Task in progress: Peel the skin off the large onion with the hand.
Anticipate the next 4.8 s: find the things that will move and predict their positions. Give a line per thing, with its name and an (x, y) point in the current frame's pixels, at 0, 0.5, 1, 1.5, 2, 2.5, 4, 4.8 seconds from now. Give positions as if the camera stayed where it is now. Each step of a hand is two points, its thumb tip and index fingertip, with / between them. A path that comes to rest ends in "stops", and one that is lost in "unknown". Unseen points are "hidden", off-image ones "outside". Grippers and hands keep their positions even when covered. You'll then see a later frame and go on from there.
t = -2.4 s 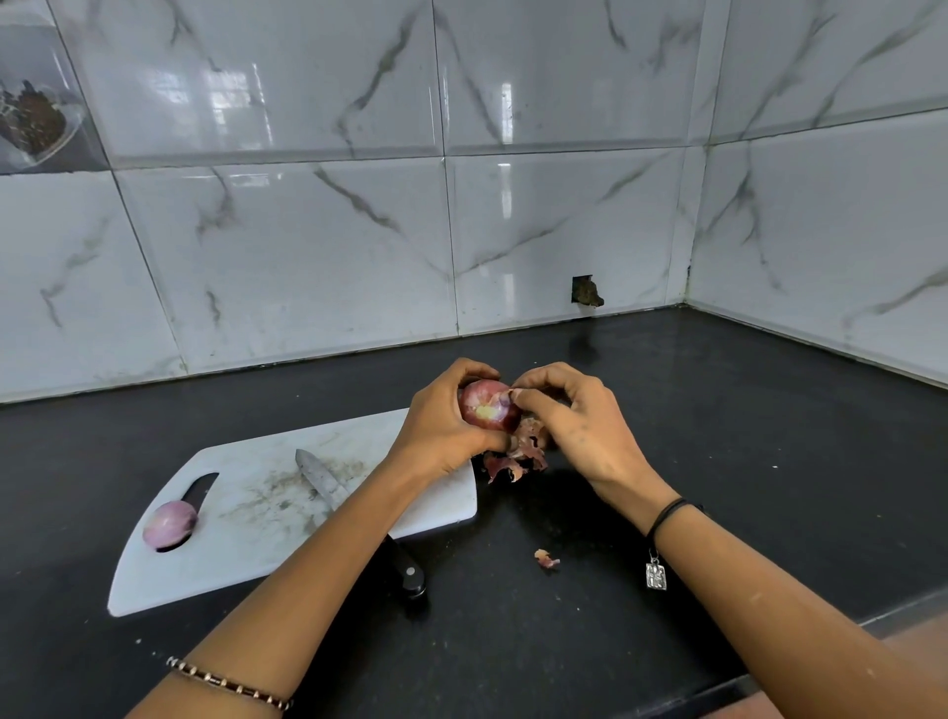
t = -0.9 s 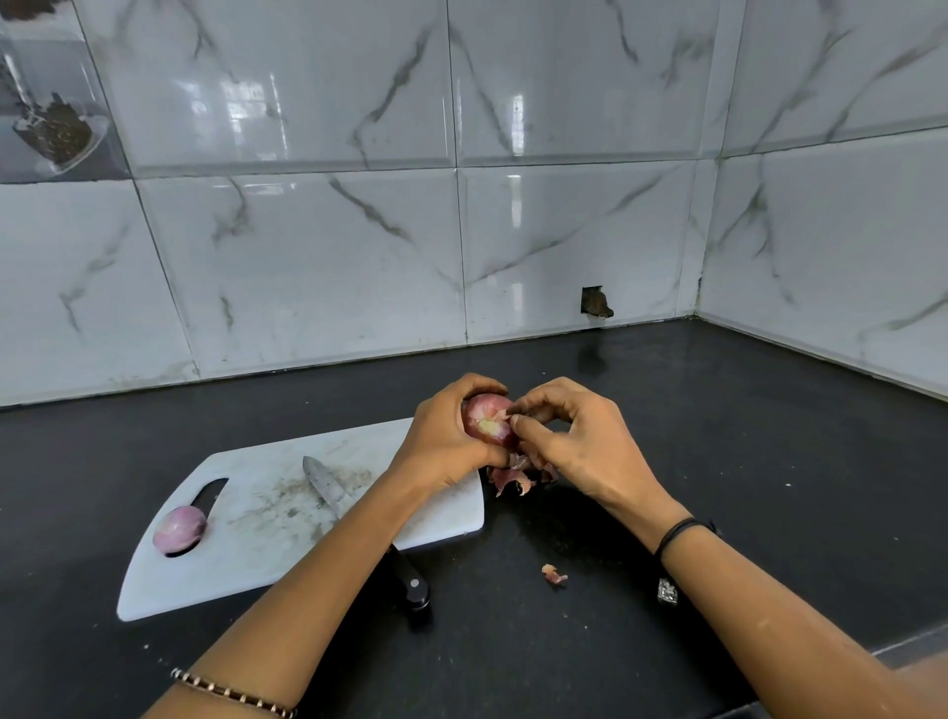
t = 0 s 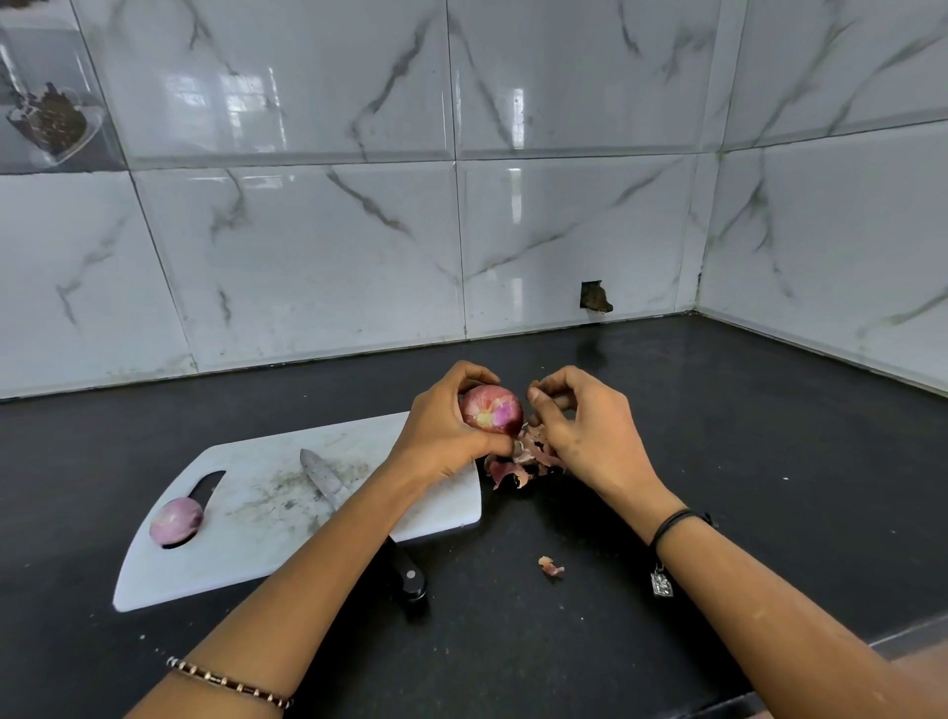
large red onion: (490, 411) (483, 379) (483, 383) (494, 403) (492, 411) (487, 404) (483, 401) (474, 397)
large piece of onion skin: hidden hidden hidden hidden hidden hidden (558, 354) (547, 374)
left hand: (516, 451)/(499, 383) (505, 391)/(492, 363) (486, 348)/(507, 386) (510, 355)/(524, 412) (514, 364)/(521, 407) (507, 362)/(518, 397) (502, 381)/(506, 395) (482, 360)/(501, 416)
right hand: (535, 389)/(536, 393) (530, 398)/(523, 389) (523, 385)/(519, 350) (499, 396)/(503, 362) (503, 406)/(507, 381) (516, 389)/(518, 389) (575, 352)/(578, 362) (536, 390)/(547, 393)

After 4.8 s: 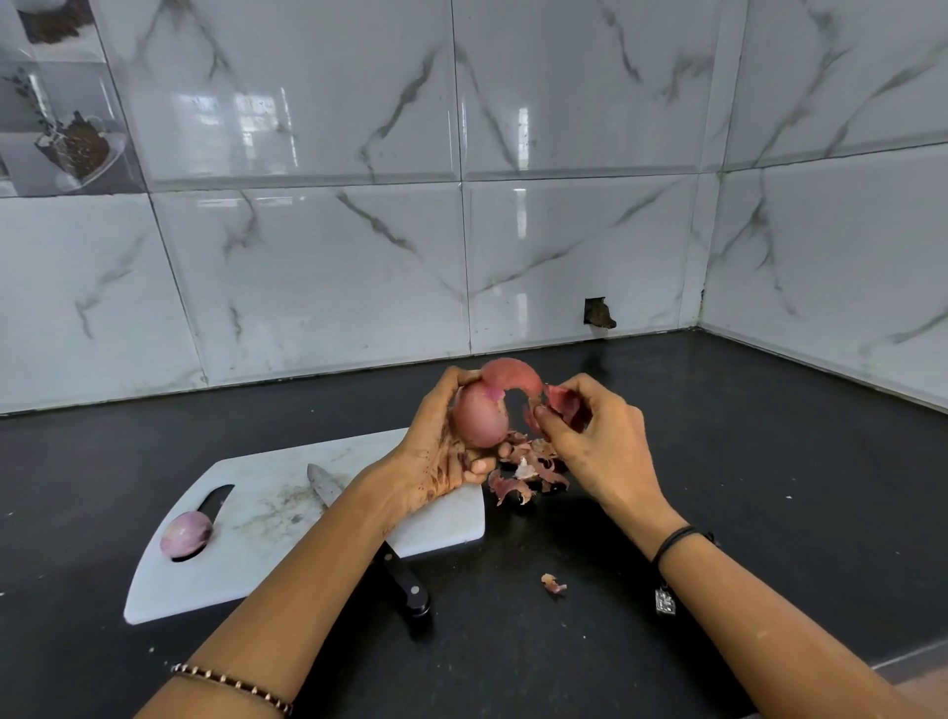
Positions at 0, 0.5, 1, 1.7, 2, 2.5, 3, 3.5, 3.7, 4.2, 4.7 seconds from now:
large red onion: (478, 414) (471, 404) (493, 416) (518, 391) (503, 387) (505, 402) (484, 425) (483, 425) (485, 432) (498, 435) (494, 430)
large piece of onion skin: (548, 394) (566, 423) (526, 455) stops
left hand: (486, 378)/(505, 433) (481, 369)/(495, 405) (512, 389)/(519, 404) (527, 407)/(519, 387) (496, 362)/(508, 371) (493, 348)/(525, 386) (473, 351)/(501, 403) (480, 352)/(502, 397) (478, 352)/(501, 406) (506, 359)/(517, 428) (496, 358)/(518, 413)
right hand: (539, 407)/(550, 411) (539, 435)/(572, 379) (506, 416)/(518, 371) (542, 376)/(532, 365) (527, 387)/(522, 378) (500, 412)/(526, 376) (468, 470)/(488, 396) (464, 480)/(495, 412) (463, 488)/(491, 417) (461, 480)/(503, 431) (458, 480)/(502, 417)

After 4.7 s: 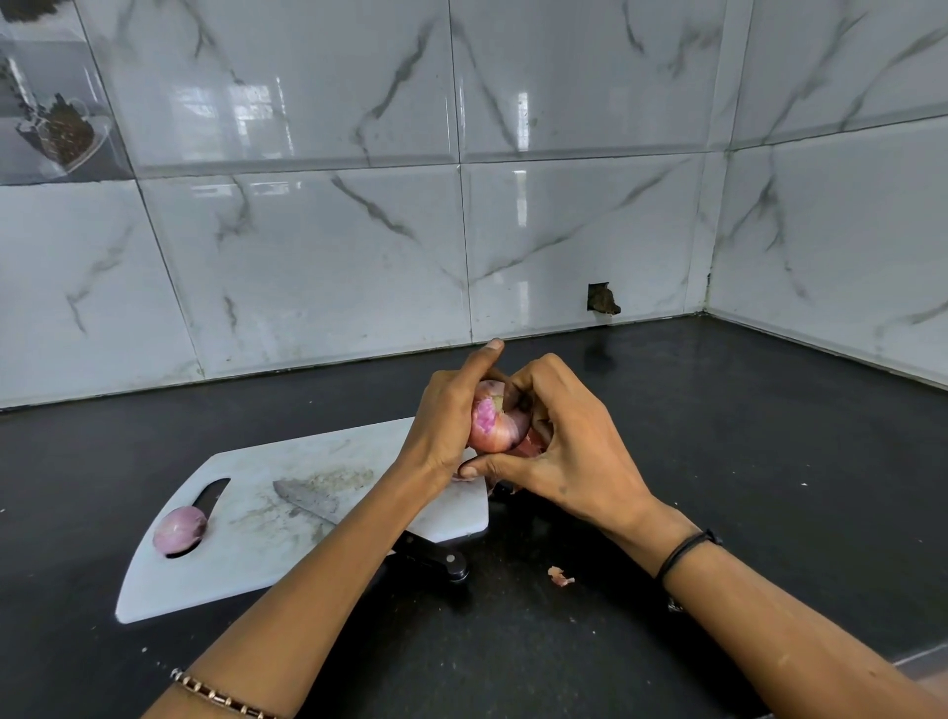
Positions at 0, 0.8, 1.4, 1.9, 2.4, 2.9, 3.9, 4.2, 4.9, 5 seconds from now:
large red onion: (496, 418) (495, 419) (493, 418) (492, 420) (488, 420) (482, 418) stops
left hand: (498, 344)/(521, 400) (498, 341)/(521, 405) (494, 340)/(516, 403) (491, 341)/(513, 407) (488, 339)/(511, 406) (482, 339)/(511, 404) (463, 332)/(501, 394) (465, 330)/(502, 393) (458, 333)/(499, 395) (459, 334)/(498, 400)
right hand: (460, 470)/(505, 405) (457, 474)/(502, 410) (457, 470)/(518, 420) (458, 473)/(497, 416) (456, 466)/(509, 417) (459, 464)/(494, 438) (463, 455)/(497, 437) (468, 456)/(503, 404) stops

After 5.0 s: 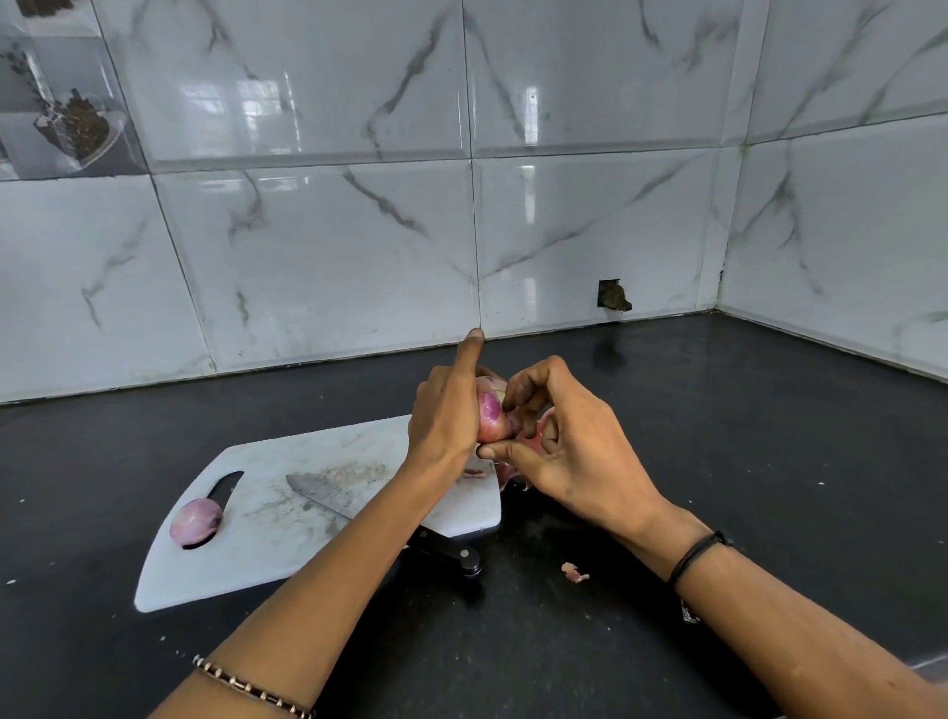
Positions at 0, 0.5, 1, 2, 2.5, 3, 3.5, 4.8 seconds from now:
left hand: (473, 329)/(511, 396) (467, 328)/(509, 388) (475, 328)/(515, 386) (471, 328)/(513, 391) (466, 328)/(510, 386) (471, 326)/(512, 392) (469, 332)/(509, 396) (475, 329)/(495, 417)

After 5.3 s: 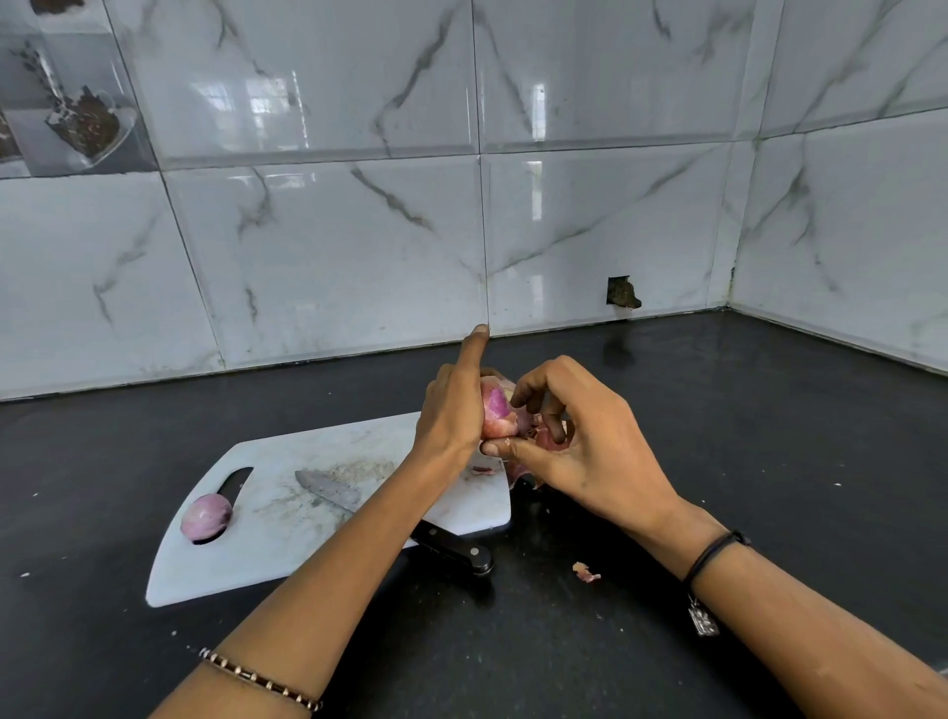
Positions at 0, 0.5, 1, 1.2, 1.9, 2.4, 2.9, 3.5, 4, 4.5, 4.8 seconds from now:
large red onion: (499, 408) (487, 404) (490, 402) (496, 404) (499, 400) (504, 403) (513, 401) (517, 388) stops
left hand: (483, 327)/(515, 406) (451, 333)/(479, 367) (448, 349)/(487, 390) (459, 357)/(492, 403) (487, 349)/(525, 403) (493, 335)/(521, 379) (484, 353)/(512, 382) (498, 347)/(528, 372) (496, 347)/(519, 368) (504, 350)/(521, 373) (508, 344)/(522, 368)
right hand: (485, 450)/(516, 404) (507, 420)/(505, 414) (518, 439)/(525, 435) (537, 407)/(541, 415) (518, 401)/(530, 383) (498, 435)/(523, 400) (507, 433)/(533, 391) (519, 429)/(541, 379) (514, 419)/(548, 382) (517, 428)/(537, 376) (520, 426)/(537, 394)

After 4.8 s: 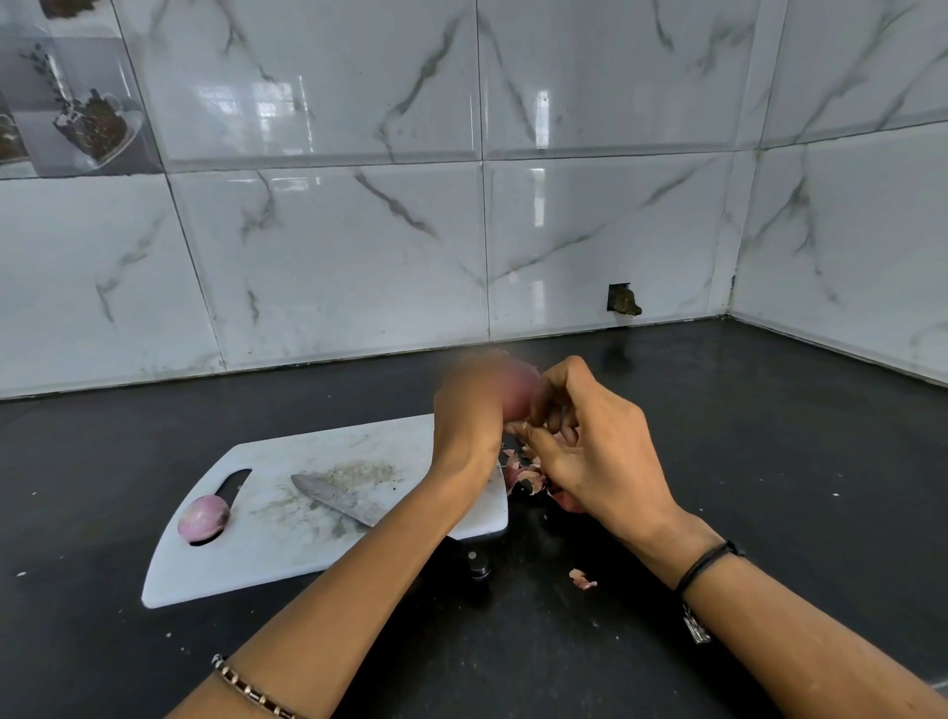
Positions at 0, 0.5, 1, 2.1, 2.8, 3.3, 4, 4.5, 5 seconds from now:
large red onion: (517, 393) (514, 396) (512, 393) (509, 402) (510, 409) (510, 414) (512, 404) (510, 410) (510, 419)
left hand: (507, 350)/(521, 374) (511, 355)/(522, 374) (507, 353)/(517, 378) (507, 358)/(524, 380) (515, 361)/(525, 400) (512, 363)/(520, 401) (518, 354)/(535, 433) (519, 353)/(534, 429) (527, 364)/(530, 424)
right hand: (518, 432)/(535, 400) (511, 434)/(536, 379) (513, 432)/(538, 391) (495, 436)/(529, 385) (490, 447)/(534, 408) (491, 450)/(527, 406) (492, 442)/(533, 379) (497, 423)/(523, 374) (507, 425)/(519, 395)

